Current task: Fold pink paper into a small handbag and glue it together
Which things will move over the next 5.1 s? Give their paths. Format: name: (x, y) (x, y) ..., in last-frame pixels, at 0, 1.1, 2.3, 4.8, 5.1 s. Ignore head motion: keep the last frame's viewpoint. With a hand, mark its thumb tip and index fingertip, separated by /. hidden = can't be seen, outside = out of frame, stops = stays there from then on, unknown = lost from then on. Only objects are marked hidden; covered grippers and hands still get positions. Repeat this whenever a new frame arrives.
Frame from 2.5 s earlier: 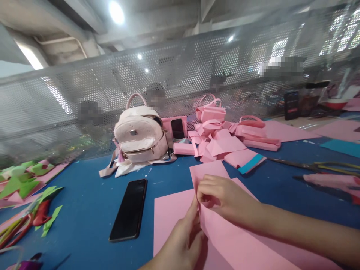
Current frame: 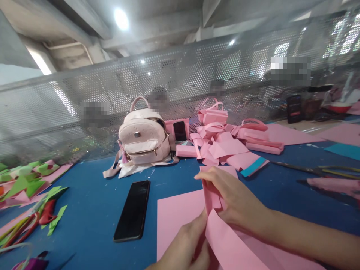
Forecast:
creased pink paper sheet: (224, 224) (241, 253) (244, 256) (240, 234) (239, 235)
left hand: (224, 236)/(226, 201) (205, 226)/(210, 198) (204, 230)/(223, 215) unknown
right hand: (220, 204)/(198, 185) (201, 200)/(206, 212) (200, 210)/(209, 219) (209, 213)/(207, 213) (206, 211)/(208, 216)

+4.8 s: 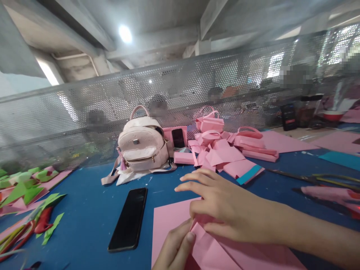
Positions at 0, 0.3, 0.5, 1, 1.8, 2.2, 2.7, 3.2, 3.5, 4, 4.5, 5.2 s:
creased pink paper sheet: (228, 241) (228, 243) (227, 245) (227, 246) (227, 250) (229, 246) (229, 248) (230, 247) (227, 249) (227, 246) (229, 234) (236, 232)
right hand: (200, 220)/(198, 220) (198, 219)/(199, 224) (197, 223)/(200, 227) (198, 227)/(199, 232) (197, 228)/(201, 232) (196, 227)/(200, 228) (196, 223)/(201, 226) (192, 226)/(199, 224) (194, 224)/(193, 228) (191, 229)/(198, 227) (199, 209)/(205, 213) (203, 210)/(209, 212)

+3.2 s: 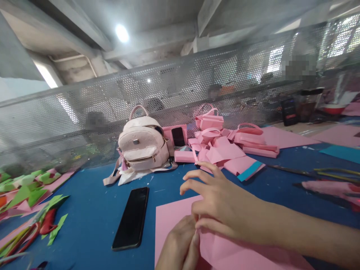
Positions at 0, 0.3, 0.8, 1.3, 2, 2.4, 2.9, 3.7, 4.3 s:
creased pink paper sheet: (231, 243) (228, 245) (228, 242) (229, 230) (236, 228) (236, 228) (236, 241) (246, 254) (237, 250)
left hand: (202, 231)/(220, 230) (202, 232)/(217, 228) (201, 232)/(216, 236) (200, 227)/(214, 216) (205, 237)/(211, 209) (198, 221)/(199, 201) (198, 220)/(197, 248) (191, 223)/(192, 242) (188, 221)/(198, 227)
right hand: (193, 224)/(200, 222) (195, 221)/(194, 225) (192, 226)/(199, 224) (199, 207)/(206, 211) (203, 207)/(209, 210) (201, 199)/(208, 203) (195, 211)/(198, 216) (216, 212)/(204, 195) (202, 209)/(194, 179)

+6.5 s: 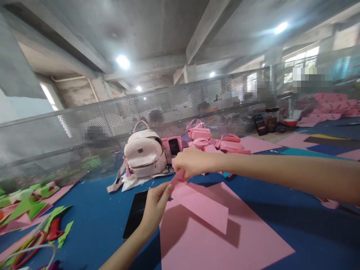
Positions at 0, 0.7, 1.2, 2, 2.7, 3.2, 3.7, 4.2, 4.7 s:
creased pink paper sheet: (198, 195) (214, 213) (211, 215) (210, 199) (207, 200) (206, 199) (204, 199) (203, 203) (203, 198)
left hand: (173, 185)/(177, 192) (190, 214)/(195, 213) (189, 211)/(193, 213) (200, 201)/(205, 217) (193, 204)/(198, 209) (196, 207)/(200, 212) (195, 208)/(198, 215) (193, 205)/(196, 215) (192, 196)/(194, 211)
right hand: (188, 175)/(181, 173) (196, 183)/(195, 186) (206, 203)/(209, 209) (200, 200)/(204, 210) (209, 210)/(216, 215) (203, 205)/(203, 214) (201, 205)/(197, 210) (208, 214)/(212, 221) (204, 203)/(209, 214)

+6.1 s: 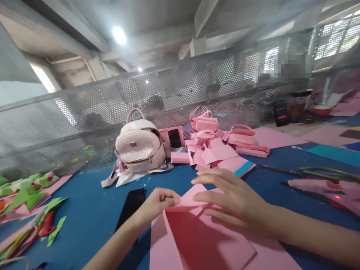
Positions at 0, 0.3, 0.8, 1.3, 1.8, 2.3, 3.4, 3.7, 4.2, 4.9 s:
creased pink paper sheet: (200, 229) (191, 240) (205, 249) (198, 237) (189, 221) (195, 215) (194, 206) (195, 206) (195, 203) (192, 202)
left hand: (182, 199)/(184, 205) (193, 215)/(195, 216) (210, 235)/(217, 219) (173, 162)/(179, 160) (198, 247)/(199, 221) (206, 228)/(214, 222) (204, 217)/(211, 222) (204, 219)/(211, 223) (206, 220)/(211, 222) (209, 232)/(212, 220)
right hand: (207, 207)/(195, 200) (202, 222)/(200, 207) (213, 228)/(216, 230) (220, 219)/(221, 220) (216, 221)/(222, 235) (232, 213)/(225, 214) (224, 215)/(228, 222) (224, 216)/(230, 224) (225, 201)/(228, 209) (228, 208)/(230, 215)

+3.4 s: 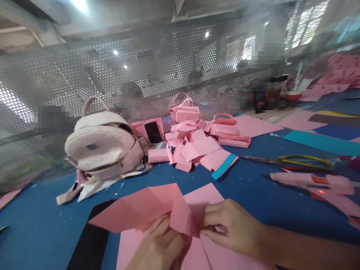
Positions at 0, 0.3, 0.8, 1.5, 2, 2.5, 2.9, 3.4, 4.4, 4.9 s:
creased pink paper sheet: (169, 224) (169, 222) (169, 219) (166, 218) (165, 222) (164, 221) (162, 222) (161, 221) (157, 248) (144, 184)
left hand: (179, 239)/(188, 243) (179, 240)/(189, 244) (181, 243)/(188, 242) (184, 263)/(190, 239) outside/(188, 239) (183, 266)/(182, 247) (174, 257)/(181, 243) (166, 248)/(172, 246) outside outside
right hand: (205, 230)/(209, 237) (204, 230)/(210, 240) (206, 211)/(209, 221) (209, 218)/(211, 227) (207, 214)/(212, 226) outside/(189, 250) outside/(183, 251) outside/(183, 256) (144, 178)/(141, 173) (178, 143)/(171, 145)

